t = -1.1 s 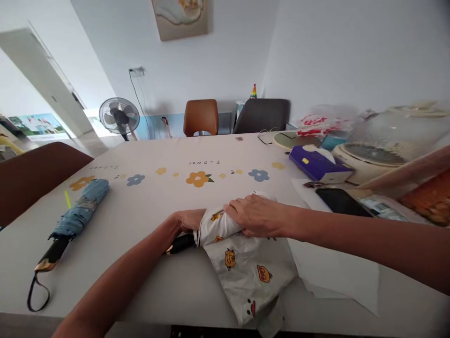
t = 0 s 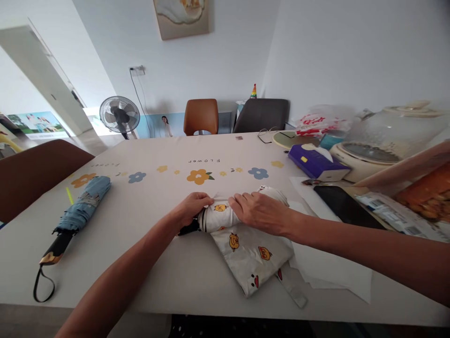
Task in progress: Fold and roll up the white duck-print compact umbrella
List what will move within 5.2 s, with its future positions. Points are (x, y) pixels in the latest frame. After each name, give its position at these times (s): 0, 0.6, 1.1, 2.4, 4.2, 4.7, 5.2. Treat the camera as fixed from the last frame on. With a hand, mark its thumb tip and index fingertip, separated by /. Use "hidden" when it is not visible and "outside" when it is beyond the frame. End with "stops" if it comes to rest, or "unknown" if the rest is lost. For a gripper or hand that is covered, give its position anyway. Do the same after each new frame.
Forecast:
white duck-print compact umbrella: (231, 218) (238, 209) (226, 201) (214, 196) (213, 201) (216, 205) (225, 205)
left hand: (216, 202)/(212, 205) (222, 219)/(225, 207) (209, 212)/(214, 208) unknown
right hand: (242, 203)/(234, 203) (237, 193)/(231, 196) (237, 194)/(225, 172) (234, 178)/(242, 185) (208, 207)/(213, 194) (216, 219)/(213, 203) (224, 220)/(225, 199)

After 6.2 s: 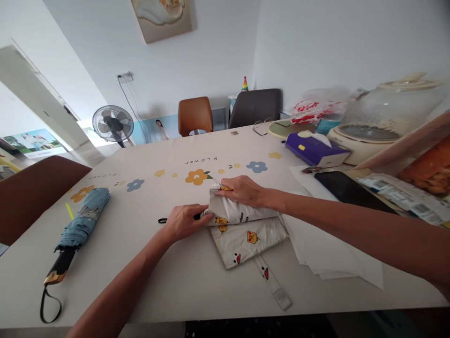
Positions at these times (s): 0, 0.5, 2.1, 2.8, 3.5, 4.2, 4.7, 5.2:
white duck-print compact umbrella: (229, 210) (233, 213) (220, 206) (215, 208) (218, 209) (220, 208) (219, 208) (217, 213)
left hand: (211, 214)/(208, 217) (211, 224)/(213, 204) (199, 219)/(205, 211) (197, 220)/(201, 215) (203, 217)/(192, 223) (203, 208)/(189, 220) (203, 208)/(189, 220) (200, 210)/(191, 222)
right hand: (216, 193)/(230, 191) (221, 198)/(236, 196) (244, 218)/(239, 220) (230, 190)/(223, 191) (221, 195)/(226, 197) (241, 241)/(238, 232) (234, 230)/(229, 231) (218, 203)/(216, 205)

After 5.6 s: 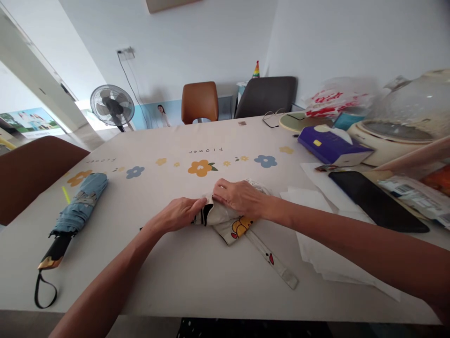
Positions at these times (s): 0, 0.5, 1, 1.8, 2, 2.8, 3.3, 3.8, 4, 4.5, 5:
white duck-print compact umbrella: (222, 208) (223, 205) (223, 204) (219, 205) (220, 205) (211, 179) (221, 194) (220, 194) (215, 194) (206, 193) (218, 205)
left hand: (204, 201)/(192, 216) (208, 203)/(193, 216) (204, 201)/(196, 215) (212, 216)/(200, 218) (213, 214)/(196, 218) (196, 182)/(199, 206) (203, 194)/(197, 217) (211, 209)/(210, 185) (210, 214)/(211, 191) (196, 208)/(193, 179) (198, 212)/(200, 178)
right hand: (215, 196)/(220, 198) (216, 177)/(222, 182) (241, 230)/(236, 231) (218, 200)/(220, 200) (216, 197)/(219, 198) (230, 193)/(213, 191) unknown

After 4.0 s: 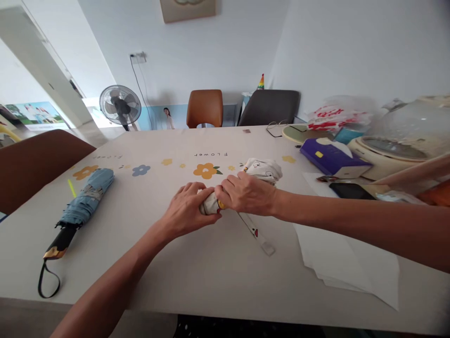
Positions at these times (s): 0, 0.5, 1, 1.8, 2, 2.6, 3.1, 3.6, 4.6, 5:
white duck-print compact umbrella: (224, 195) (213, 194) (225, 206) (221, 193) (221, 194) (215, 202) (224, 215) (227, 216) (230, 232) (232, 224)
left hand: (218, 214)/(219, 192) (203, 208)/(201, 180) (204, 212)/(209, 179) (204, 202)/(210, 180) (213, 209)/(220, 180) (201, 200)/(202, 199) (209, 202)/(214, 200) (211, 203)/(220, 200) (211, 207)/(217, 209) (214, 206)/(226, 201)
right hand: (228, 188)/(221, 188) (222, 189)/(212, 187) (240, 220)/(241, 212) (240, 188)/(231, 189) (235, 190)/(228, 192) (227, 200)/(221, 198) (230, 235)/(225, 230) (237, 242)/(235, 228) (239, 242)/(221, 244) (239, 250)/(238, 238)

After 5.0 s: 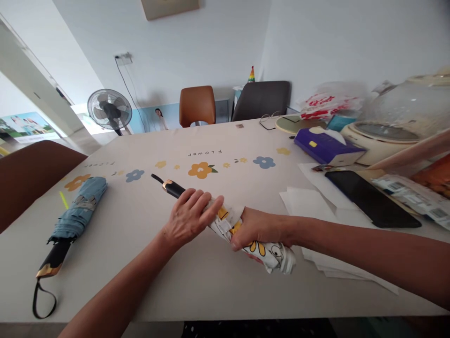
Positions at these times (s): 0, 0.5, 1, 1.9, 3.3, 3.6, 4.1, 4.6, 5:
white duck-print compact umbrella: (228, 224) (222, 223) (225, 222) (195, 182) (192, 178) (188, 179) (191, 189) (195, 188) (199, 193)
left hand: (209, 207)/(220, 201) (204, 207)/(211, 207) (200, 212)/(207, 211) (205, 200)/(205, 193) (191, 186)/(182, 194) (189, 180)/(187, 198) (195, 188)/(194, 201) (203, 191)/(199, 201) (196, 186)/(203, 206)
right hand: (236, 251)/(234, 239) (234, 246)/(231, 234) (222, 206)/(229, 226) (222, 201)/(222, 210) (207, 158)/(202, 170) (224, 136)/(218, 136) (218, 156)/(220, 156) (215, 146)/(220, 154) (224, 130)/(221, 142)

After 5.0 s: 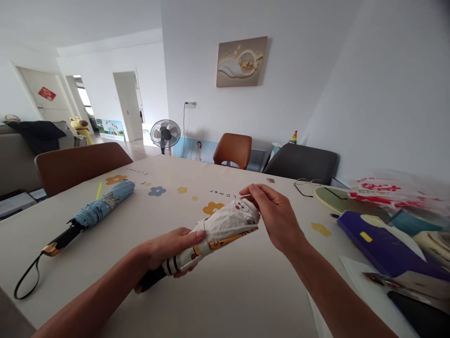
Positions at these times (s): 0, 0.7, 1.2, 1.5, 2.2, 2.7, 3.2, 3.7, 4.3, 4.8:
white duck-print compact umbrella: (204, 238) (200, 234) (202, 243) (197, 237) (196, 240) (197, 213) (197, 216) (197, 222) (204, 239) (205, 249)
left hand: (203, 229)/(203, 255) (201, 226)/(200, 248) (200, 225)/(203, 261) (191, 218)/(198, 259) (195, 218)/(200, 260) (195, 227)/(186, 216) (189, 224)/(182, 209) (203, 230)/(193, 235) (212, 253)/(194, 245) (213, 262)/(195, 247)
right hand: (249, 186)/(242, 195) (240, 199)/(240, 206) (245, 190)/(243, 193) (252, 197)/(247, 195) (240, 199)/(241, 204) (228, 213)/(221, 185) (216, 215)/(231, 190) (227, 216)/(225, 189) (212, 242)/(215, 233) (216, 235)/(211, 240)

